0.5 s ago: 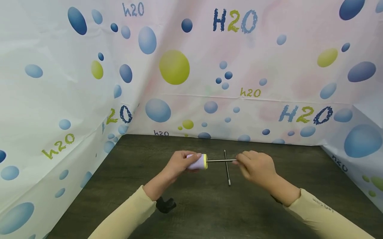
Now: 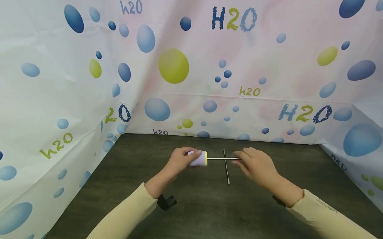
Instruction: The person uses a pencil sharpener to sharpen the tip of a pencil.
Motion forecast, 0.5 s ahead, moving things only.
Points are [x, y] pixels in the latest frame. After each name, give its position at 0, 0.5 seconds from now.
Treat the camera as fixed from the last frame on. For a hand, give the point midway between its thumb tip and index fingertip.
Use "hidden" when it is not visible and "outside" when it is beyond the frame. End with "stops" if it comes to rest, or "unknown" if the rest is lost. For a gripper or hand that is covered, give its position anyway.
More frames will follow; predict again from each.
dark pencil with white eraser: [231, 159] [234, 169]
right hand: [231, 163] [235, 175]

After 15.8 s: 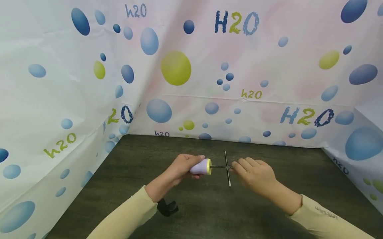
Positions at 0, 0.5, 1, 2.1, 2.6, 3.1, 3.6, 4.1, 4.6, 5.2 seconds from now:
lavender pencil sharpener with yellow top: [200, 167] [201, 166] [203, 170] hidden [182, 158] [177, 157] [175, 160] [178, 163] [180, 164] [179, 166]
dark pencil with white eraser: [234, 167] [234, 172] [235, 178] [232, 178] [239, 175] [239, 166] [233, 158] [220, 158] [211, 158] [205, 164]

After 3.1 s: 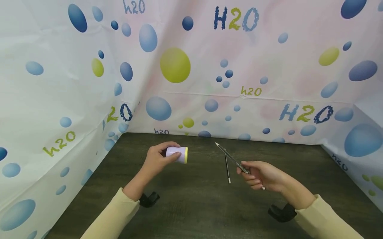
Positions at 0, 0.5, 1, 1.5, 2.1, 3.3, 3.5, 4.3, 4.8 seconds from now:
lavender pencil sharpener with yellow top: [177, 155] [175, 158] [177, 160] [179, 162] [178, 164] [177, 162] [178, 161] [177, 158] [178, 156]
dark pencil with white eraser: [238, 164] [232, 156] [220, 155] [211, 156] [205, 161] [206, 163] stops
left hand: [179, 152] [177, 154] [179, 157] [181, 158] [181, 160] [180, 158] [180, 159] [179, 155] [179, 155]
right hand: [240, 169] [230, 160] [218, 159] [210, 161] [204, 166] [205, 167] [206, 167] [205, 176] [203, 188]

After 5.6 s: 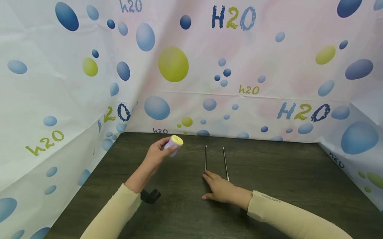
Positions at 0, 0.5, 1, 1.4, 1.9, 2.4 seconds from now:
lavender pencil sharpener with yellow top: [174, 145] [174, 137] [177, 134] [179, 137] [182, 141] [185, 145]
left hand: [174, 143] [173, 135] [175, 132] [178, 135] [181, 139] [184, 143]

